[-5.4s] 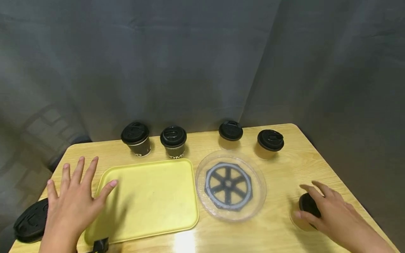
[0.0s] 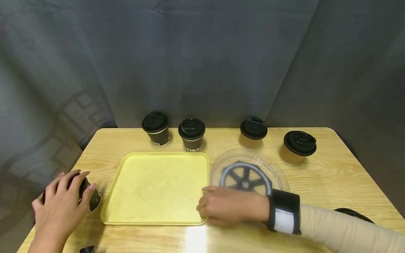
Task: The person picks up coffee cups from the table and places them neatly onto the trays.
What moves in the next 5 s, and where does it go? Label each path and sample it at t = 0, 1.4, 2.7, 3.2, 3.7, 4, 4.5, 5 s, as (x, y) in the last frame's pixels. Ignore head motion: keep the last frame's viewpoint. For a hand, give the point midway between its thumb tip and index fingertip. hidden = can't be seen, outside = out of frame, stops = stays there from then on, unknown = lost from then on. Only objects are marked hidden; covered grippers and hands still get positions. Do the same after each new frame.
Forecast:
black paper coffee cup with black lid: (76, 195) (76, 194) (82, 173) (83, 168) (88, 160) (93, 157) (96, 156) (97, 156)
left hand: (90, 180) (86, 181) (91, 160) (93, 154) (96, 145) (100, 141) (104, 141) (105, 141)
right hand: (209, 224) (210, 218) stops

